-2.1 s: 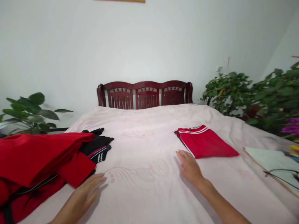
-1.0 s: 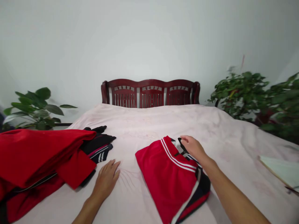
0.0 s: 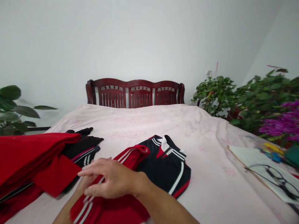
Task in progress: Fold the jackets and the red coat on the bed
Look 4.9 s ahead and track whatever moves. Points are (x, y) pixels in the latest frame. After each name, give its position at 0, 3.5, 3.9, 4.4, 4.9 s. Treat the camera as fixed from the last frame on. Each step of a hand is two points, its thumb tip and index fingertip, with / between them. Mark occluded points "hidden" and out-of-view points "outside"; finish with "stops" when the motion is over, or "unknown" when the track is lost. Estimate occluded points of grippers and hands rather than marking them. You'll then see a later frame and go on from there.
red, navy and white track jacket: (140, 177) (33, 166) (29, 168) stops
left hand: (100, 159)/(108, 156) outside outside/(50, 218) outside/(66, 216) outside/(67, 216)
right hand: (95, 182)/(86, 170) (169, 178)/(170, 170) (173, 176)/(173, 169) stops

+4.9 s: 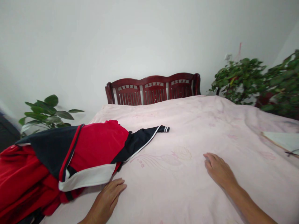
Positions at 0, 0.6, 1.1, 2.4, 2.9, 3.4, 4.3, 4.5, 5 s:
red, navy and white track jacket: (93, 151) (93, 151) (93, 151) (128, 145) (142, 154) (178, 117) (182, 132) (179, 141) (175, 146)
left hand: (118, 194)/(126, 185) (117, 190)/(125, 181) (117, 189)/(123, 180) (137, 166)/(134, 155) unknown

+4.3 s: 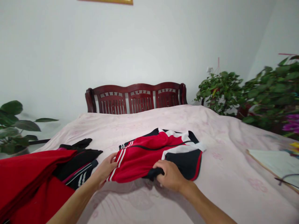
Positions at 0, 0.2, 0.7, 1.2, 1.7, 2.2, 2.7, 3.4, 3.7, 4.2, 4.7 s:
red, navy and white track jacket: (156, 154) (150, 169) (152, 170) (152, 167) (150, 165) (148, 164) (150, 162) (152, 171) (150, 172) (148, 173) (147, 171)
left hand: (123, 163)/(126, 152) (108, 181)/(113, 177) (128, 149)/(124, 148) (116, 137)/(115, 137) (107, 169)/(105, 166) (103, 179)/(102, 170) (102, 186)/(98, 181) (93, 195)/(98, 192) (101, 187)/(105, 185) (125, 190)/(125, 191) (128, 172)/(129, 161)
right hand: (159, 176)/(152, 172) (162, 206)/(153, 200) (181, 138)/(182, 134) (185, 133)/(186, 132) (165, 198)/(157, 189) (158, 159)/(153, 158) (203, 164)/(196, 156) (215, 177)/(208, 174) (206, 165)/(196, 164) (168, 182)/(162, 184) (157, 142)/(157, 141)

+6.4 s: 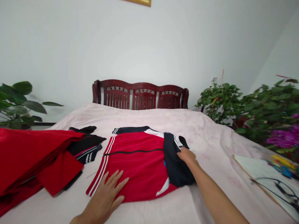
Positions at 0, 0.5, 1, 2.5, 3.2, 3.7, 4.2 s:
red, navy and white track jacket: (143, 164) (144, 163) (145, 165) (144, 149) (144, 151) (146, 151) (148, 154)
left hand: (121, 194)/(129, 179) (133, 178)/(138, 160) (112, 210)/(121, 188) (163, 143)/(162, 142) (107, 152)/(110, 153) (108, 157)/(116, 155) (103, 167)/(109, 163)
right hand: (179, 151)/(179, 149) (166, 197)/(153, 195) (180, 163)/(175, 162) (170, 124)/(169, 124) (187, 160)/(181, 154) (193, 158)/(187, 151) (197, 160)/(189, 154)

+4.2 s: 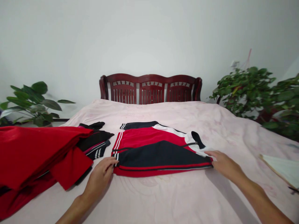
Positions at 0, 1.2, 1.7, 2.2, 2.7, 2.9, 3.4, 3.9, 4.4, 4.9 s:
red, navy and white track jacket: (156, 151) (154, 153) (150, 165) (151, 162) stops
left hand: (111, 165)/(116, 160) (118, 156)/(115, 150) (111, 167)/(108, 154) (129, 173)/(131, 160) (120, 169)/(120, 158) stops
right hand: (213, 159)/(203, 152) (203, 154)/(210, 149) (200, 162)/(200, 154) (169, 163)/(170, 152) (178, 162)/(179, 152) (178, 161)/(178, 152) (178, 162)/(178, 153) stops

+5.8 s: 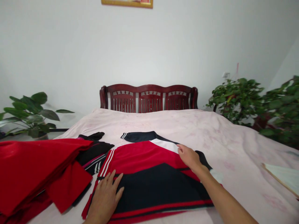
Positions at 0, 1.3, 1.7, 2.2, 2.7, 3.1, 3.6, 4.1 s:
red, navy and white track jacket: (152, 175) (152, 177) (153, 178) (157, 181) stops
left hand: (120, 187)/(122, 174) (119, 187)/(122, 174) (120, 186)/(122, 173) (104, 182)/(103, 168) (109, 177)/(102, 168) (109, 176)/(106, 172) (109, 179)/(107, 183) (111, 182)/(111, 180)
right hand: (180, 149)/(177, 146) (155, 145)/(157, 142) (156, 161)/(152, 153) (155, 169)/(151, 160) (154, 169)/(151, 160) (154, 169)/(151, 160) (154, 169)/(152, 160) (155, 143)/(150, 140)

